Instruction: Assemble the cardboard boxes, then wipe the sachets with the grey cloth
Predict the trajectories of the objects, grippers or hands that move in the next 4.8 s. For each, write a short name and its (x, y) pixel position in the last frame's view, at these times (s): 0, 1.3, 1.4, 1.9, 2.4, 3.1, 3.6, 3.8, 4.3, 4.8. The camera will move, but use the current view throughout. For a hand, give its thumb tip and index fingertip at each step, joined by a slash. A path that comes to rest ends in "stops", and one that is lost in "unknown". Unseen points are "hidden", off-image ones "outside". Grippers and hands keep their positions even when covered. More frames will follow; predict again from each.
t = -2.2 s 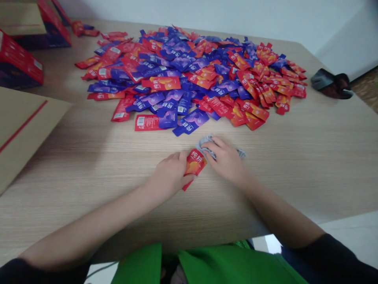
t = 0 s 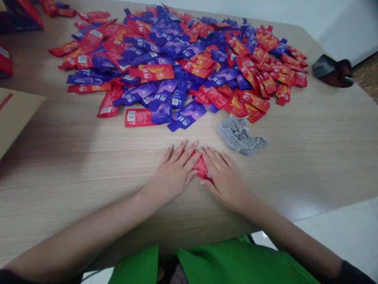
grey cloth: (239, 135) (196, 138) (203, 139) (212, 139) (229, 137) (212, 140) (231, 135) (193, 136) (218, 132) (227, 133)
red sachet: (201, 166) (191, 162) (193, 161) (200, 154) (206, 151) (202, 153) (208, 146) (218, 137) (206, 148) (208, 147)
left hand: (196, 171)/(201, 152) (194, 179)/(188, 157) (193, 177)/(190, 155) (192, 176)/(191, 155) (184, 176)/(191, 154) (186, 175)/(191, 155) (188, 174)/(194, 154) stops
right hand: (199, 182)/(200, 155) (189, 155)/(186, 139) (197, 154)/(195, 137) (215, 146)/(210, 133) (229, 139)/(224, 134) (216, 153)/(203, 142) (229, 141)/(221, 131) (195, 149)/(187, 136) (220, 135)/(214, 122) (227, 137)/(223, 125)

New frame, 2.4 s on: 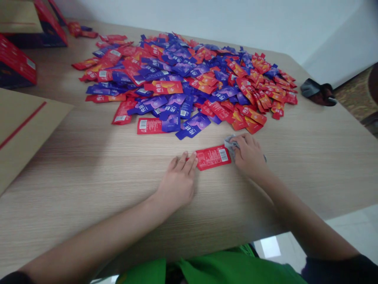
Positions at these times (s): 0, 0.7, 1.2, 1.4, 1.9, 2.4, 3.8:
grey cloth: (232, 145) (217, 147) (235, 143) (201, 143) (222, 140) (230, 141) (245, 144)
red sachet: (212, 157) (208, 160) (214, 153) (223, 145) (212, 155) stops
left hand: (191, 181)/(197, 160) (193, 180)/(198, 161) (195, 179)/(200, 160) (196, 179)/(198, 161) (195, 179)/(200, 159) (195, 178)/(200, 159) (199, 155)/(194, 148)
right hand: (233, 147)/(227, 142) (221, 159)/(209, 149) (233, 149)/(225, 139) (202, 155)/(195, 143) (224, 142)/(219, 131) (230, 145)/(226, 134) (240, 151)/(236, 140)

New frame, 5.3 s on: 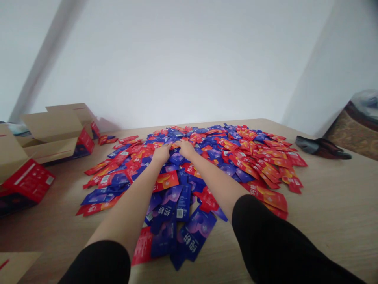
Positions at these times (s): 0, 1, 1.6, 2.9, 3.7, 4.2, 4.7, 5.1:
grey cloth: hidden (292, 278) (292, 278) outside outside outside outside (271, 283)
purple sachet: hidden (211, 146) (209, 146) outside outside outside outside outside
left hand: (174, 153)/(172, 147) (212, 150)/(209, 145) (201, 148)/(201, 147) outside outside outside outside outside
right hand: (181, 150)/(174, 144) (214, 152)/(210, 147) (217, 149)/(211, 145) outside/(249, 282) outside outside outside outside/(262, 265)

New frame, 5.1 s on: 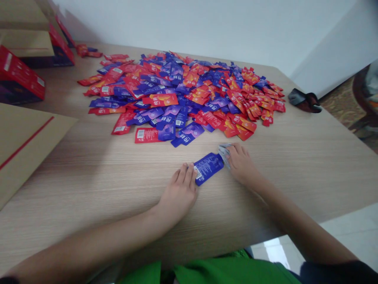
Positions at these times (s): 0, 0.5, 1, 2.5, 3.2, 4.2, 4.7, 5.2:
grey cloth: (226, 154) (229, 153) (245, 163) (228, 149) (249, 152) (218, 138) (226, 136) (223, 141)
purple sachet: (207, 167) (209, 167) (211, 159) (209, 152) (208, 149) (208, 154) stops
left hand: (195, 186)/(195, 171) (201, 177)/(199, 176) (199, 166)/(192, 153) (200, 159)/(195, 148) (192, 158)/(200, 157) (194, 169)/(196, 156) stops
right hand: (228, 155)/(223, 150) (230, 153)/(225, 148) (244, 154)/(239, 151) (220, 154)/(221, 138) (238, 150)/(234, 140) (218, 145)/(216, 135) (224, 143)/(220, 134) (224, 147)/(221, 137)

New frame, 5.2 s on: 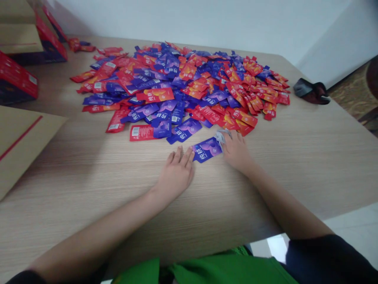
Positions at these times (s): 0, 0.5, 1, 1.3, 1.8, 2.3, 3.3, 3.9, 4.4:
grey cloth: (221, 137) (200, 148) (211, 145) (230, 156) (221, 154) (212, 153) (222, 158) (226, 159) (226, 159)
purple sachet: (207, 150) (197, 159) (201, 154) (205, 151) (191, 163) (199, 175) (196, 155) (185, 76) (172, 60)
left hand: (192, 169)/(194, 153) (192, 178)/(194, 163) (187, 179)/(195, 162) (187, 179)/(194, 162) (185, 166)/(178, 151) (200, 182)/(195, 169) (189, 167)/(189, 154) (188, 77)/(185, 78) (174, 63)/(170, 62)
right hand: (222, 144)/(219, 134) (207, 155)/(199, 145) (216, 153)/(209, 146) (222, 150)/(217, 146) unknown

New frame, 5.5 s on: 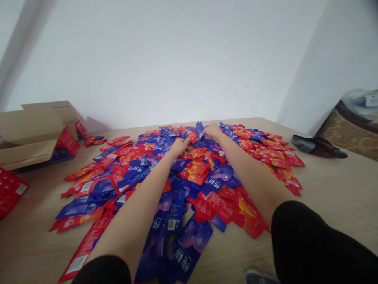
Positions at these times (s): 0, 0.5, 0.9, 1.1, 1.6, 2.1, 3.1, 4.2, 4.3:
grey cloth: (260, 277) (260, 277) (260, 277) (260, 277) (272, 270) (214, 272) (207, 275) outside outside
purple sachet: (200, 130) (196, 156) (193, 275) outside outside outside outside outside outside
left hand: (193, 142)/(191, 143) (205, 155)/(199, 161) outside outside outside outside outside outside outside
right hand: (198, 128)/(200, 127) (201, 157)/(205, 156) (214, 283)/(206, 269) outside outside/(265, 280) outside outside outside outside

